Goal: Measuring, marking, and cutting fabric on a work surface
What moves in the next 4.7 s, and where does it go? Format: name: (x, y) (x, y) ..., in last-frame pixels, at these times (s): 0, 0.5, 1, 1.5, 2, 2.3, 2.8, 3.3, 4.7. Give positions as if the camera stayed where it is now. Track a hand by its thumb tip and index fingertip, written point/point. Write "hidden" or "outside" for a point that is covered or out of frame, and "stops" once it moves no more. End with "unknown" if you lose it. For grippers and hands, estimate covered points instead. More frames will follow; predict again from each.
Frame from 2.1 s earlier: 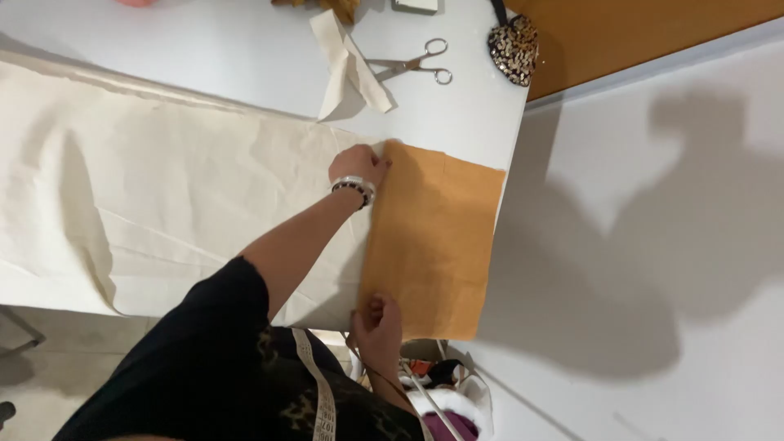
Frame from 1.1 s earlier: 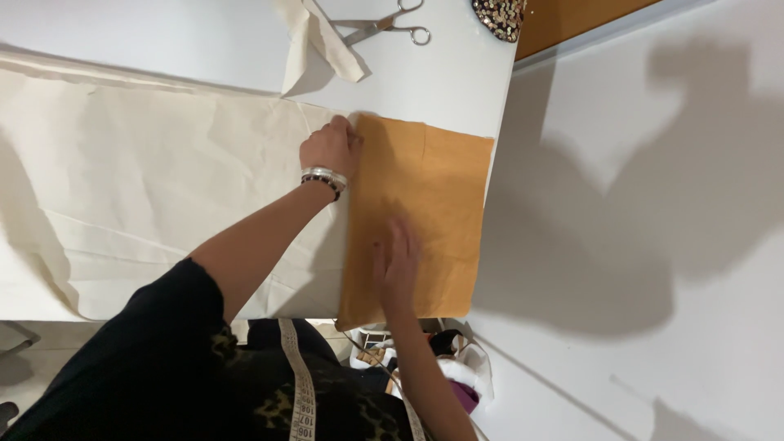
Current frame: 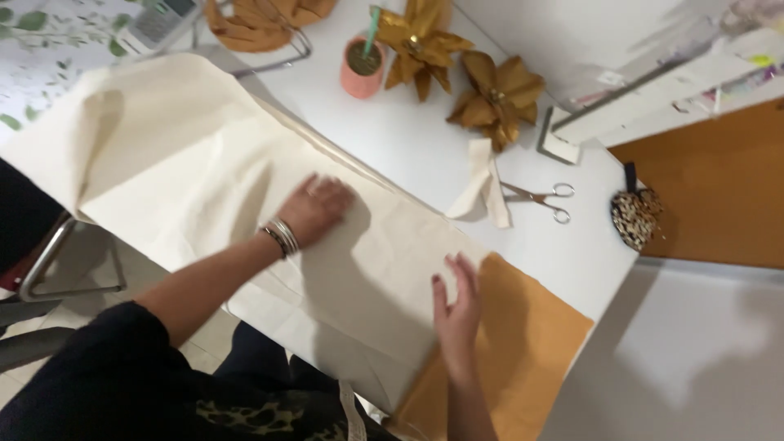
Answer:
lilac pencil: hidden hidden hidden hidden hidden hidden (291, 300) (524, 326) (511, 276)
left hand: (343, 217)/(347, 202) (285, 88)/(288, 81) (269, 77)/(270, 82) (250, 71)/(264, 64) (262, 63)/(271, 60) (255, 68)/(263, 76) (265, 300)/(280, 304) (456, 289)/(472, 261) (460, 286)/(475, 244)
right hand: (437, 278)/(448, 259) (401, 343)/(406, 330) (374, 365)/(379, 354) (360, 375)/(364, 366) (353, 383)/(357, 374) (344, 384)/(348, 375) (295, 342)/(345, 302) (517, 319)/(519, 305) (503, 267)/(496, 267)

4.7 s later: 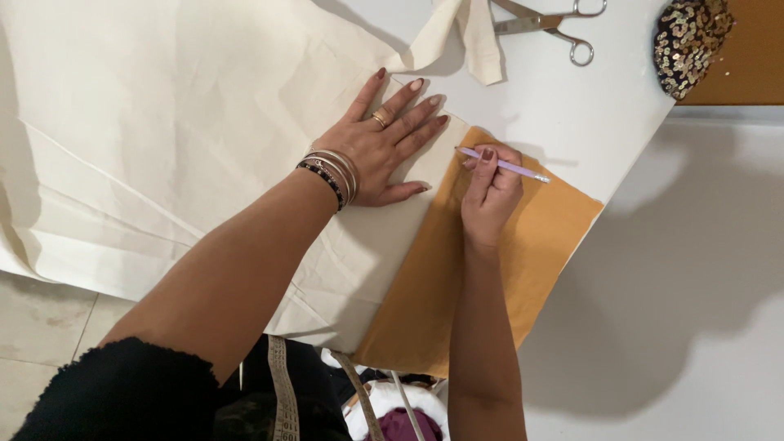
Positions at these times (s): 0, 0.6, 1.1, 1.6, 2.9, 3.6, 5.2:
lilac pencil: (502, 164) (519, 207) (466, 256) (460, 258) (439, 334) (407, 350) (519, 253)
left hand: (425, 187)/(445, 117) (427, 186)/(447, 118) (427, 177)/(448, 115) (428, 177)/(448, 114) (347, 316)/(394, 273) (363, 342)/(379, 273) (92, 86)/(72, 39)
right hand: (492, 152)/(479, 152) (502, 194)/(501, 188) (458, 242)/(444, 246) (449, 243)/(437, 247) (424, 320)/(420, 317) (393, 332)/(382, 329) (506, 241)/(505, 231)

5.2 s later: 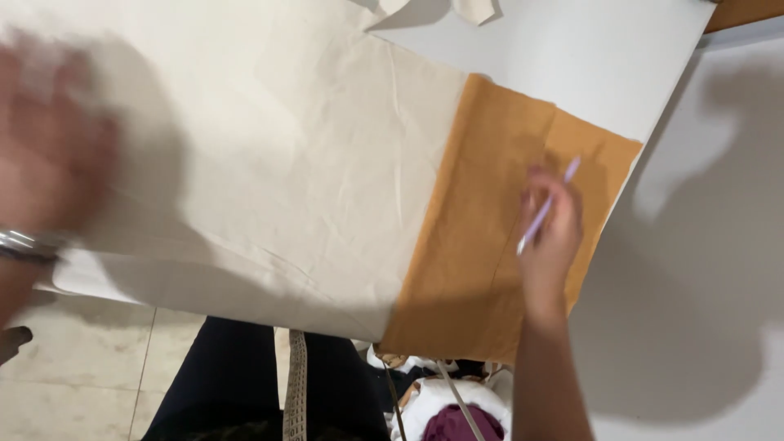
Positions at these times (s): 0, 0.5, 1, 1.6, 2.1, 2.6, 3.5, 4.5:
orange fabric rectangle: (502, 223) (513, 230) (514, 222) (543, 154) (526, 146) (500, 172) stops
large cream fabric: (220, 159) (196, 157) (203, 151) (223, 126) (225, 156) (357, 149) stops
lilac pencil: (548, 206) (576, 98) (602, 127) (641, 36) (466, 228) (472, 230) (451, 291) (437, 293)
right hand: (531, 196)/(529, 183) (544, 133)/(554, 104) (586, 133)/(598, 121) (608, 45)/(634, 33) (442, 225)/(455, 205) (432, 228)/(454, 217) (430, 276)/(420, 271) (413, 276)/(409, 281)

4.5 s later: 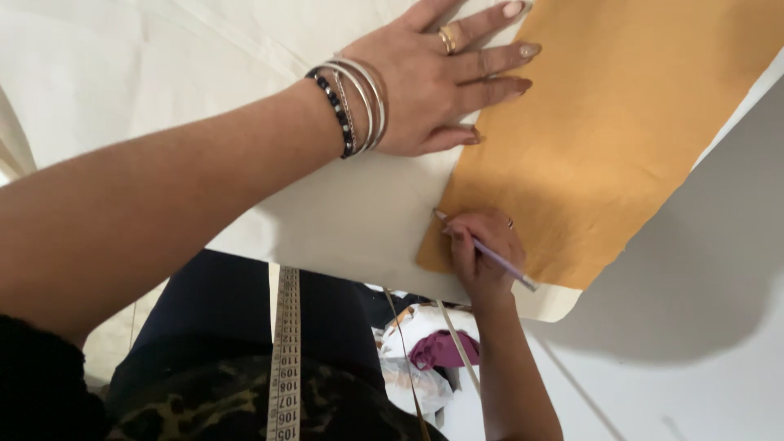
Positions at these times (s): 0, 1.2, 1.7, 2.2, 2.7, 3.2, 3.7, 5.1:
orange fabric rectangle: (606, 110) (606, 110) (610, 236) (609, 239) (599, 240) (623, 217) stops
lilac pencil: (485, 250) (471, 350) (474, 291) (458, 284) (461, 280) (445, 307) (454, 353) (449, 321)
left hand: (477, 142)/(524, 87) (444, 257)/(446, 256) (452, 245)/(459, 248) (457, 250)/(462, 250) (465, 245)/(479, 246) (457, 251)/(473, 248) (480, 274)/(507, 278) (396, 268)/(494, 278)
right hand: (460, 228)/(452, 232) (454, 349)/(449, 327) (423, 257)/(446, 281) (431, 268)/(425, 289) (434, 270)/(431, 280) (413, 285)/(414, 299) (442, 376)/(444, 337) (450, 335)/(449, 320)

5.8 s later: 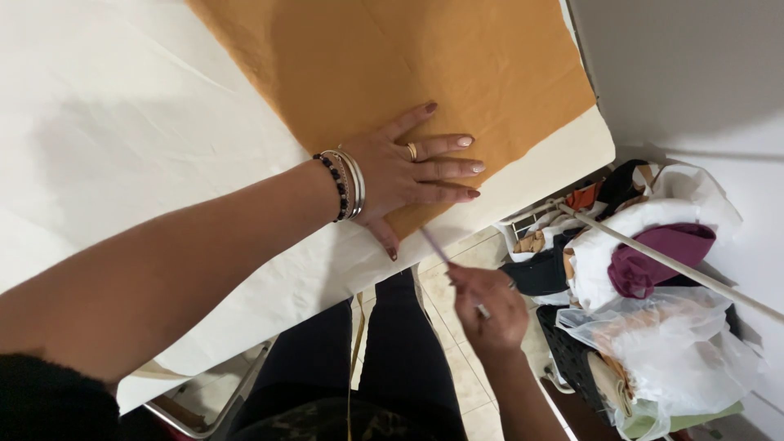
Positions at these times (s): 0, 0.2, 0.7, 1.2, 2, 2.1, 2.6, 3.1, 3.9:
lilac pencil: (453, 271) (462, 277) (499, 251) (479, 252) (496, 250) (514, 242) (541, 209) (547, 202) (579, 231)
left hand: (393, 262)/(474, 194) (392, 262)/(476, 195) (455, 225)/(524, 164) (453, 227)/(526, 164) (467, 226)/(532, 160) (491, 212)/(551, 145) (518, 176)/(590, 115) (517, 177)/(592, 115) (517, 182)/(585, 114)
right hand: (460, 283)/(455, 273) (469, 294)/(465, 282) (521, 265)/(525, 248) (513, 251)/(508, 238) (531, 252)/(532, 241) (551, 250)/(555, 238) (587, 201)/(591, 187) (588, 192)/(587, 182) (610, 239)/(608, 228)

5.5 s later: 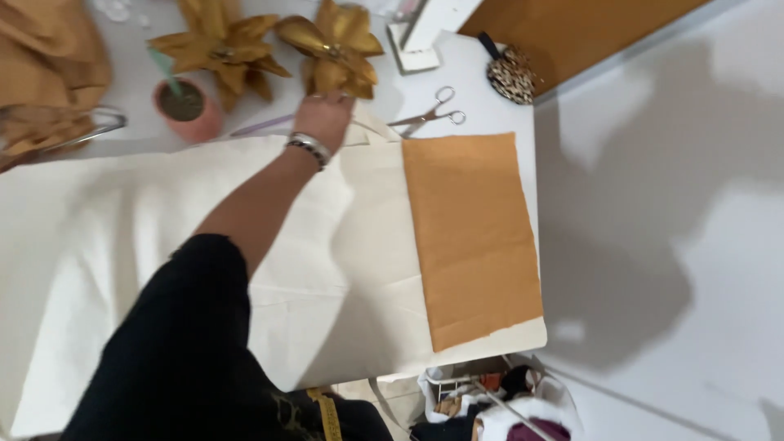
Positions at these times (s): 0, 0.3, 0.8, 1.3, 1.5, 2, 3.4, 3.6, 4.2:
large cream fabric: (270, 269) (270, 269) (270, 269) (270, 269) (270, 269) (270, 269) (407, 352) (404, 355) (409, 371)
metal scissors: (429, 116) (429, 116) (399, 182) (364, 260) (348, 295) outside (575, 305) (574, 308) (549, 305)
left hand: (345, 116)/(347, 104) (411, 135)/(396, 98) unknown

